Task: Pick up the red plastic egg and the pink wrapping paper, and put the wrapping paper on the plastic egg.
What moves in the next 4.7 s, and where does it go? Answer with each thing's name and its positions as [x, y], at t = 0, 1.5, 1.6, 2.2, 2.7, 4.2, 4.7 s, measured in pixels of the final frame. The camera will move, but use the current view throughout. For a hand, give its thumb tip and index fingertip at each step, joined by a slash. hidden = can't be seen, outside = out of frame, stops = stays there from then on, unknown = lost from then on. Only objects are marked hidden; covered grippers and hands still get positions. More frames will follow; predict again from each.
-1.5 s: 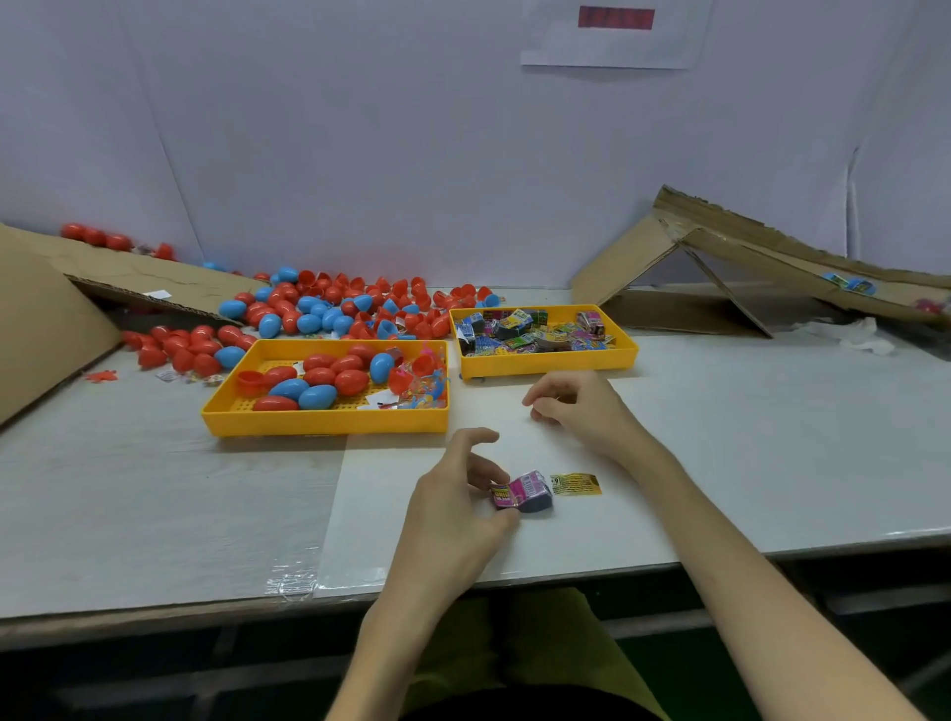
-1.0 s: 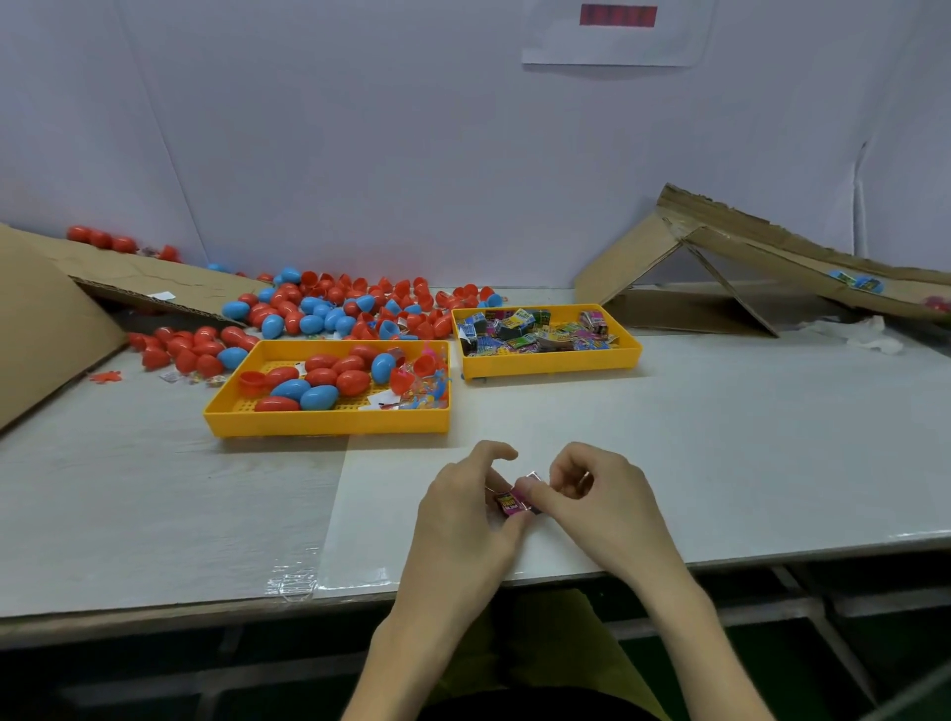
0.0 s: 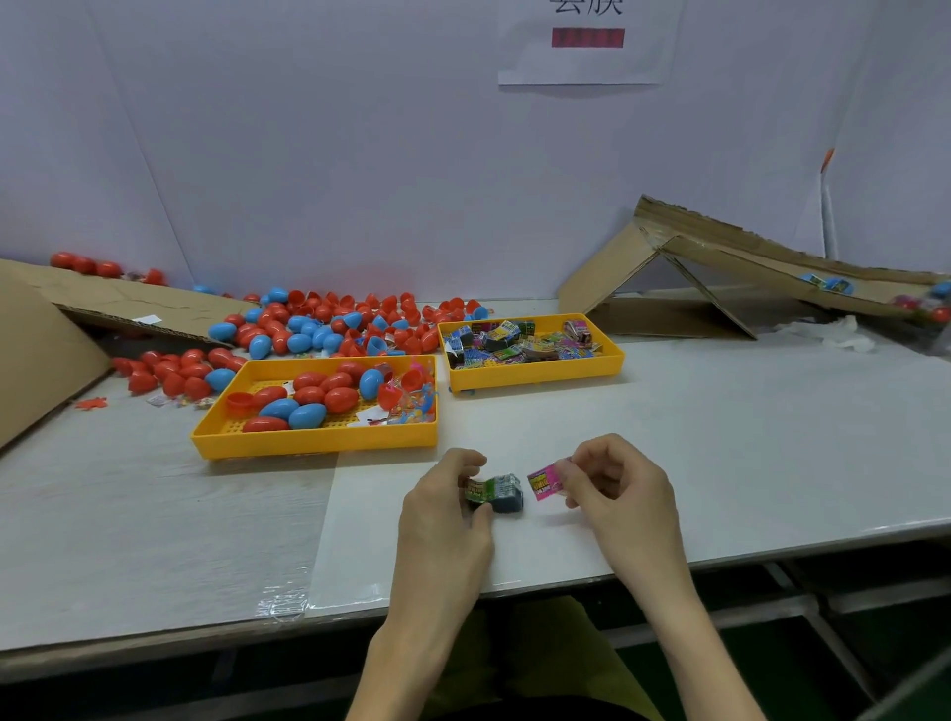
pink wrapper sleeve: [547, 480] [501, 472] [500, 471] [509, 471] [512, 476] [502, 477] [509, 486]
left hand: [488, 501]/[491, 455] [498, 482]/[501, 450] [497, 477]/[497, 449] [513, 495]/[503, 460] [506, 480]/[522, 486] [486, 461]/[518, 457] [504, 480]/[516, 497]
right hand: [555, 462]/[568, 471] [517, 461]/[521, 449] [521, 460]/[520, 449] [515, 466]/[527, 437] [522, 472]/[524, 445] [513, 466]/[515, 467] [523, 477]/[518, 483]

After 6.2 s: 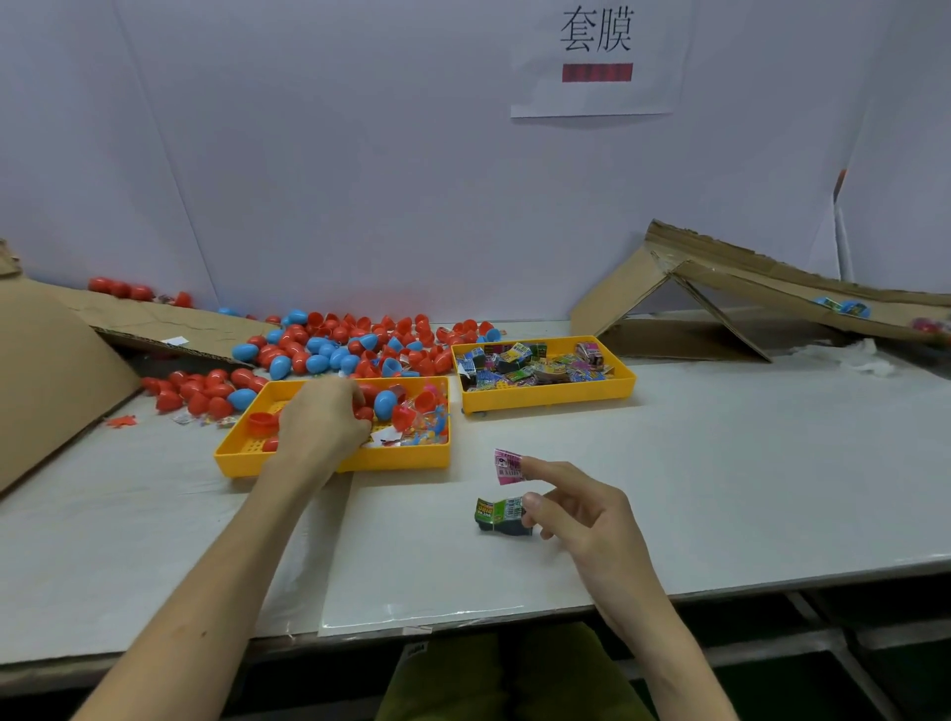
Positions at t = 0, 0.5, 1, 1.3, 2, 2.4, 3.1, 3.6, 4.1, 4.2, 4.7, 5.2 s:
pink wrapper sleeve: [508, 467] [515, 460] [513, 480] [506, 483] [528, 481] [522, 485] [525, 487] [522, 488] [514, 484] [508, 481] [505, 477] [504, 474]
red plastic egg: [363, 416] [479, 472] [475, 483] [480, 487] [504, 489] [503, 488] [503, 490] [503, 493] [500, 498] [498, 496] [505, 493] [508, 491]
left hand: [364, 414]/[358, 402] [462, 466]/[475, 443] [454, 462]/[478, 456] [462, 464]/[485, 465] [506, 499]/[511, 463] [508, 499]/[506, 463] [509, 501]/[505, 466] [514, 508]/[505, 475] [517, 518]/[503, 473] [513, 518]/[498, 469] [515, 506]/[505, 484] [505, 498]/[510, 479]
right hand: [523, 491]/[512, 457] [530, 495]/[519, 444] [537, 498]/[517, 465] [529, 504]/[512, 476] [526, 488]/[532, 476] [529, 492]/[532, 485] [532, 495]/[526, 497] [531, 497]/[522, 499] [524, 490]/[538, 479] [522, 495]/[535, 496] [500, 510]/[516, 479] [506, 510]/[519, 465]

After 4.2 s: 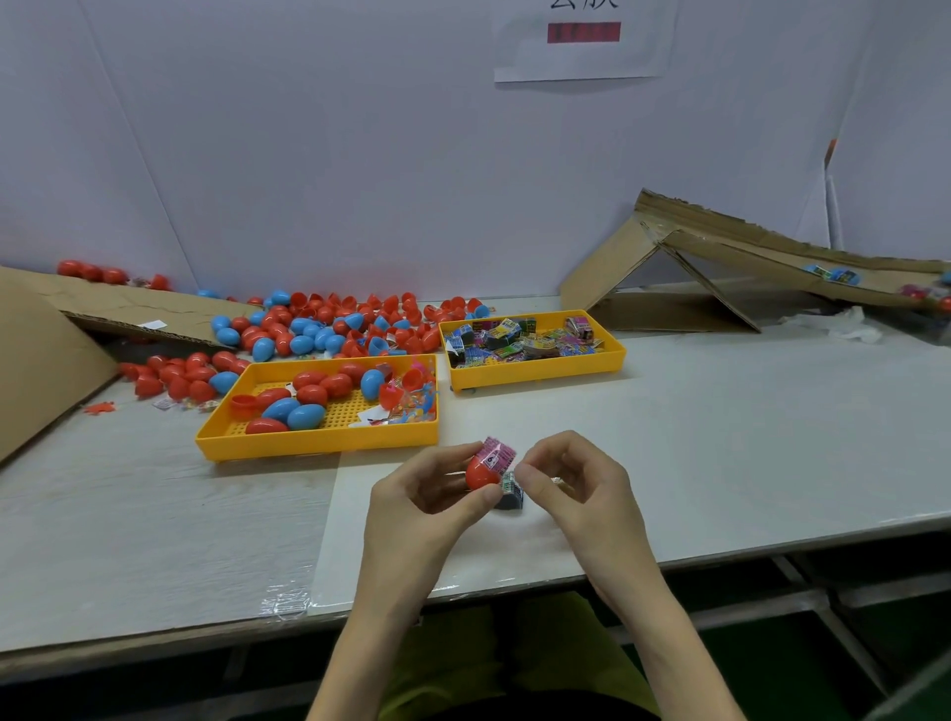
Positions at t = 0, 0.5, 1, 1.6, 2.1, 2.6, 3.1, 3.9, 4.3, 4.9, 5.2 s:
pink wrapper sleeve: [496, 455] [493, 452] [493, 448] [496, 447] [496, 452] [498, 452] [502, 459] [500, 466] [499, 463] [499, 471] [504, 472]
red plastic egg: [484, 470] [492, 466] [496, 465] [499, 465] [501, 467] stops
left hand: [502, 491]/[486, 444] [504, 479]/[494, 458] [494, 472]/[499, 453] [492, 470]/[503, 455] [497, 472]/[505, 463] [496, 472]/[506, 467] [495, 472]/[508, 467] [497, 470]/[526, 465] [492, 467]/[531, 481] [489, 463]/[496, 435] [484, 462]/[504, 447]
right hand: [511, 469]/[524, 470] [489, 484]/[505, 453] [495, 484]/[507, 439] [504, 486]/[508, 445] [498, 492]/[503, 443] [496, 488]/[515, 430] [505, 498]/[517, 453] [503, 503]/[515, 459] [503, 500]/[515, 449] [499, 494]/[507, 452] [524, 475]/[509, 445]

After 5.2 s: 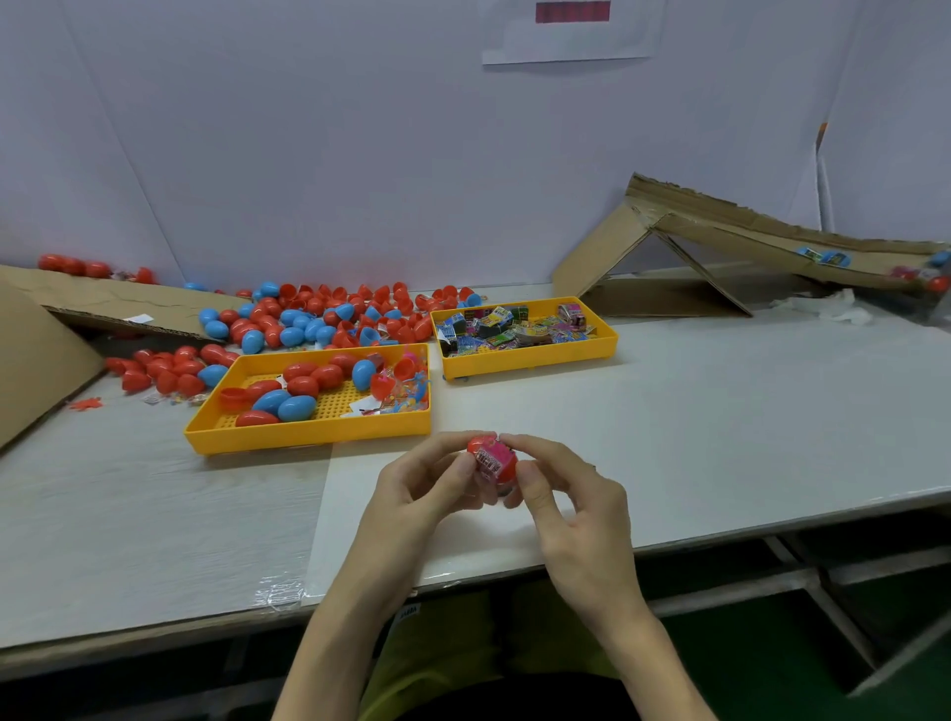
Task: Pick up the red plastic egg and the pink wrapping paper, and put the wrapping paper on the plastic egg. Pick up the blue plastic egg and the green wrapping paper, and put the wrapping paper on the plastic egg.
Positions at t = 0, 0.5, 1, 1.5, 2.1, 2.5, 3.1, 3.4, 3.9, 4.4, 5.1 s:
pink wrapper sleeve: [495, 458] [482, 469] [485, 474] [481, 480] [491, 475] [477, 466] [545, 402] [663, 179] [843, 239] hidden hidden
red plastic egg: [493, 459] [485, 469] [488, 479] [482, 489] [495, 480] [485, 471] [537, 400] [667, 181] [848, 241] hidden hidden
green wrapper sleeve: hidden hidden hidden hidden hidden hidden [496, 471] [486, 481] [490, 487] [495, 487] [523, 447]
left hand: [476, 450]/[496, 434] [470, 447]/[493, 442] [485, 438]/[487, 459] [476, 441]/[495, 462] [521, 492]/[509, 459] [509, 475]/[495, 455] [504, 487]/[506, 440] [494, 492]/[501, 449] [503, 495]/[495, 446] [504, 503]/[498, 454] [525, 504]/[500, 445]
right hand: [516, 462]/[501, 432] [492, 496]/[489, 446] [489, 494]/[487, 448] [501, 481]/[496, 468] [520, 477]/[517, 471] [502, 485]/[507, 455] [554, 411]/[546, 402] [661, 206]/[646, 214] [491, 464]/[498, 442] [506, 467]/[499, 443] [536, 439]/[526, 414]

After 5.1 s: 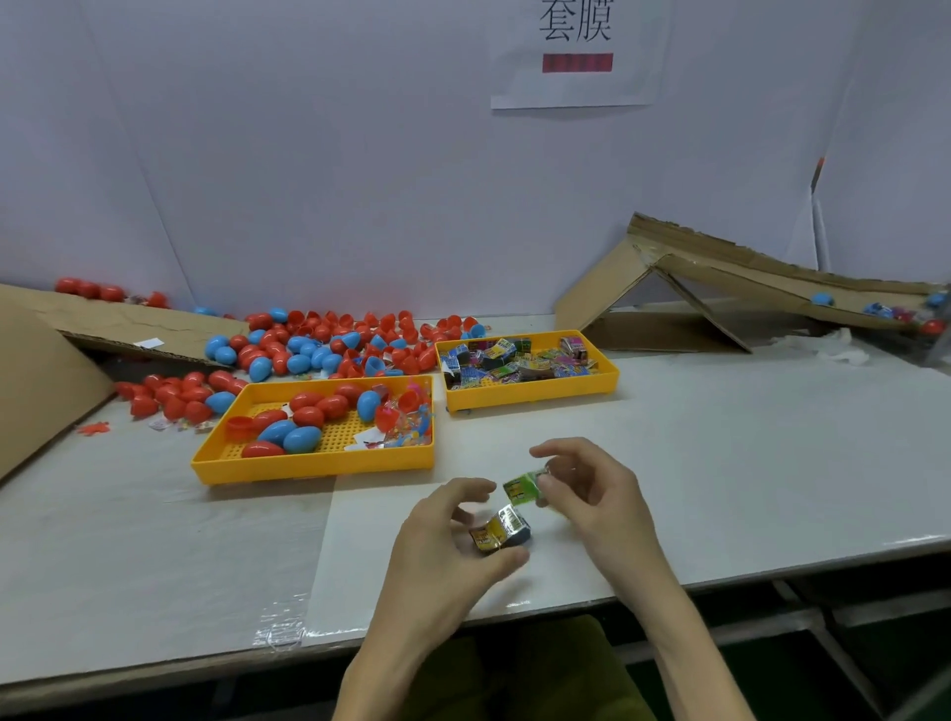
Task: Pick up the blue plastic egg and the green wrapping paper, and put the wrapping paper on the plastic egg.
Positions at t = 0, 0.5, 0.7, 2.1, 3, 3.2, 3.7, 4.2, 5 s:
green wrapper sleeve: [525, 486] [508, 512] [507, 510] [499, 522] [494, 528] [496, 531] [511, 514] [516, 481] [535, 485]
blue plastic egg: [302, 439] [302, 439] [302, 439] [302, 439] [302, 439] [302, 439] [302, 439] [299, 433] [454, 460]
stack of wrapper sleeves: [501, 531] [500, 553] stops
left hand: [526, 544]/[502, 483] [499, 510]/[508, 492] [498, 516]/[511, 519] [504, 524]/[487, 536] [488, 515]/[475, 520] [493, 516]/[484, 510] [494, 517]/[490, 503] [323, 426]/[317, 408] [458, 477]/[452, 430]
right hand: [537, 478]/[528, 454] [512, 518]/[510, 478] [517, 517]/[513, 475] [502, 537]/[499, 502] [495, 515]/[491, 520] [495, 521]/[492, 529] [518, 508]/[508, 503] [522, 500]/[521, 487] [531, 490]/[535, 474]

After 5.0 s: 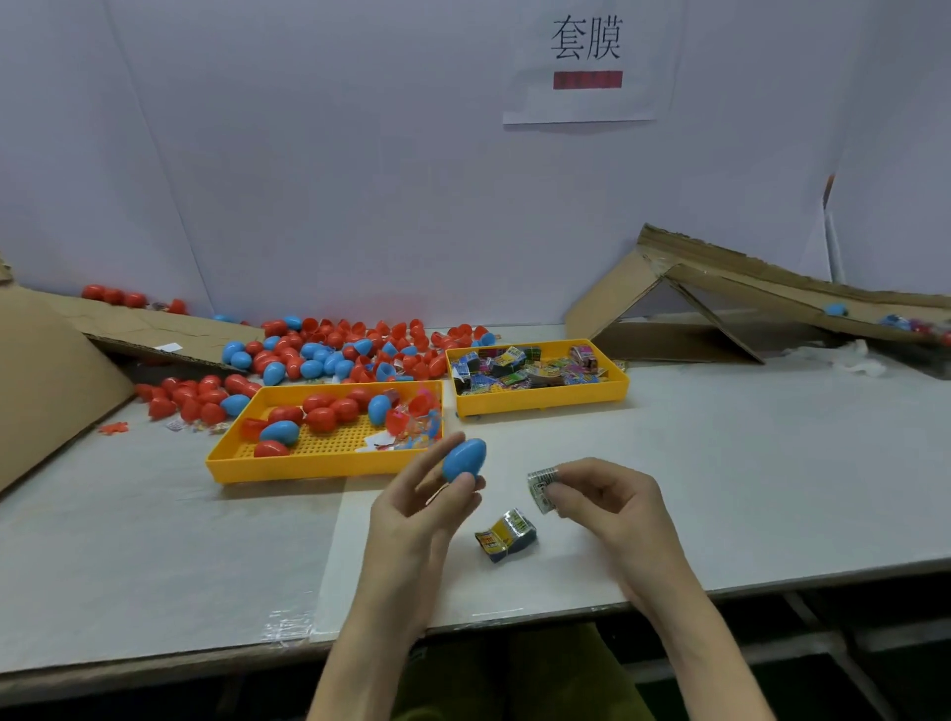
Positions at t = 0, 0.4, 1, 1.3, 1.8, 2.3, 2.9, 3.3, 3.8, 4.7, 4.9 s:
green wrapper sleeve: [544, 488] [541, 478] [541, 485] [542, 486] [544, 486] [546, 485] [538, 485] [536, 488] [534, 495] [529, 505] [526, 506]
blue plastic egg: [464, 459] [474, 475] [493, 502] [496, 509] [490, 494] [446, 502] [448, 488] [496, 495] [507, 510] [509, 516] [510, 517]
left hand: [467, 476]/[462, 430] [458, 457]/[482, 451] [532, 519]/[492, 492] [527, 530]/[481, 518] [503, 495]/[496, 441] [438, 457]/[467, 490] [444, 470]/[471, 472] [496, 489]/[509, 464] [517, 510]/[520, 476] [527, 520]/[524, 488] [529, 525]/[523, 489]
right hand: [540, 492]/[544, 476] [542, 497]/[544, 482] [549, 495]/[540, 481] [550, 495]/[543, 483] [550, 494]/[548, 480] [554, 492]/[551, 481] [552, 495]/[544, 477] [551, 495]/[541, 470] [544, 505]/[545, 487] [537, 512]/[537, 496] [536, 513]/[536, 497]

